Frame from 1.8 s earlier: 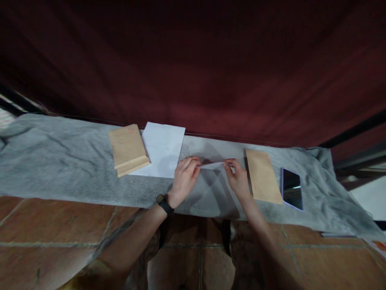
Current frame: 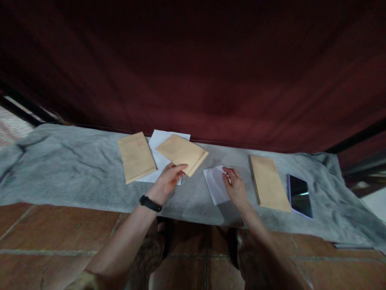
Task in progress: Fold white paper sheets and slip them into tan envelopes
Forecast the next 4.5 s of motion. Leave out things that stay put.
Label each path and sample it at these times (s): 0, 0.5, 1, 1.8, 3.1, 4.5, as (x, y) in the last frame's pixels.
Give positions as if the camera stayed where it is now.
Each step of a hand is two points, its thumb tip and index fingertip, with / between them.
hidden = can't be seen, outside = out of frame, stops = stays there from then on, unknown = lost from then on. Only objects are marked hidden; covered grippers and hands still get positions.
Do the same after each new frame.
folded white paper: (217, 184) (227, 196) stops
tan envelope: (182, 154) (197, 162) (199, 175) (203, 179) (206, 180) (211, 183)
left hand: (188, 166)/(183, 164) (220, 185)/(217, 182) (221, 190)/(220, 194) (214, 198)/(218, 167) (216, 196)/(222, 171) (212, 198)/(222, 174)
right hand: (224, 175)/(221, 170) (220, 179)/(218, 177) (222, 179)/(219, 175) (225, 179)/(222, 177) (225, 182)/(221, 182) (228, 182)/(223, 178)

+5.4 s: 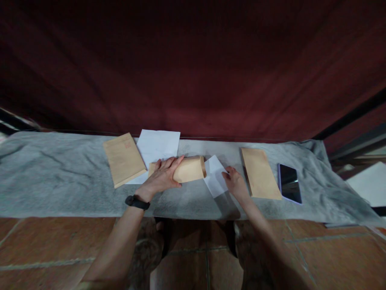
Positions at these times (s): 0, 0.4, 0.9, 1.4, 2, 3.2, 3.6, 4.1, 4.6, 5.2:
folded white paper: (216, 176) (222, 172) (227, 187) (227, 192) (225, 174) (219, 168) hidden hidden hidden hidden
tan envelope: (179, 170) (180, 171) (184, 175) (187, 177) (188, 172) (193, 173) (195, 174) (196, 173) (205, 162) (203, 167)
left hand: (179, 183)/(183, 157) (181, 184)/(185, 157) (184, 186)/(192, 162) (185, 188)/(195, 164) (189, 187)/(195, 160) (195, 189)/(202, 162) (196, 189)/(203, 163) (196, 187)/(203, 162) (192, 168)/(186, 161) (199, 180)/(198, 171)
right hand: (224, 173)/(222, 173) (230, 166)/(228, 168) (229, 179)/(229, 182) (228, 183)/(229, 186) (229, 172)/(230, 175) (217, 176)/(216, 176) (214, 176)/(212, 176) (215, 173)/(214, 170) (220, 173)/(218, 170) (222, 175)/(221, 171)

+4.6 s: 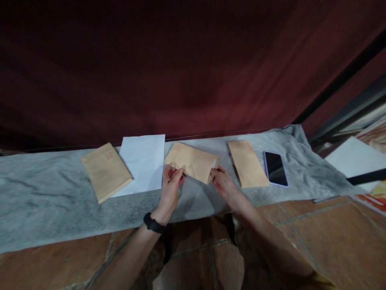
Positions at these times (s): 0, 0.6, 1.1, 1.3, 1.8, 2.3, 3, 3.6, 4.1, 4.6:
tan envelope: (191, 162) (188, 167) (192, 176) stops
left hand: (179, 170)/(172, 164) (188, 181)/(186, 172) (188, 185)/(188, 175) (187, 177)/(185, 169) (197, 179)/(195, 166) (194, 181)/(195, 171) (200, 173)/(204, 164) (207, 190)/(210, 178) (209, 211)/(210, 192) (202, 198)/(205, 186)
right hand: (208, 170)/(206, 168) (209, 172)/(209, 169) (199, 180)/(196, 169) (197, 178)/(196, 167) (200, 167)/(201, 156) (198, 175)/(197, 163) (194, 201)/(187, 195) (208, 175)/(203, 176) (203, 180)/(197, 178) (204, 182)/(198, 178)

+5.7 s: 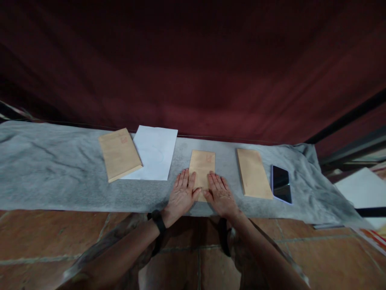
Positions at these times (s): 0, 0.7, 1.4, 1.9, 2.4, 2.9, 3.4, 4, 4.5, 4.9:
left hand: (200, 189)/(194, 174) (202, 187)/(201, 174) (204, 182)/(203, 170) (218, 183)/(212, 168) (212, 184)/(208, 170) (206, 184)/(206, 170) (204, 184)/(205, 170) (201, 181)/(198, 168) (208, 182)/(207, 170) (213, 188)/(212, 175)
right hand: (205, 192)/(209, 176) (206, 179)/(209, 169) (208, 179)/(211, 167) (213, 182)/(211, 167) (213, 180)/(213, 169) (212, 182)/(214, 170) (210, 186)/(211, 174) (212, 185)/(215, 172) stops

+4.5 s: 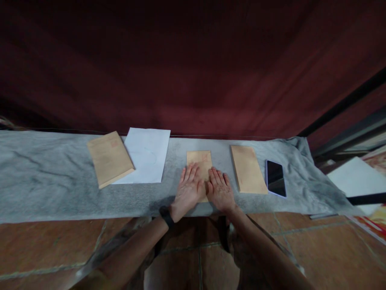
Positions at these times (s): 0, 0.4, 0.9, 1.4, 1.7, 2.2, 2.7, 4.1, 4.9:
left hand: (202, 182)/(201, 169) (208, 188)/(206, 174) (202, 187)/(204, 172) (201, 184)/(201, 170) (201, 183)/(198, 169) (201, 183)/(198, 169) (200, 184)/(198, 169) (201, 181)/(197, 168) (200, 185)/(201, 171)
right hand: (210, 184)/(210, 171) (210, 183)/(209, 171) (204, 181)/(202, 171) (204, 178)/(206, 166) (207, 178)/(209, 166) (208, 177)/(211, 166) (204, 181)/(204, 170) stops

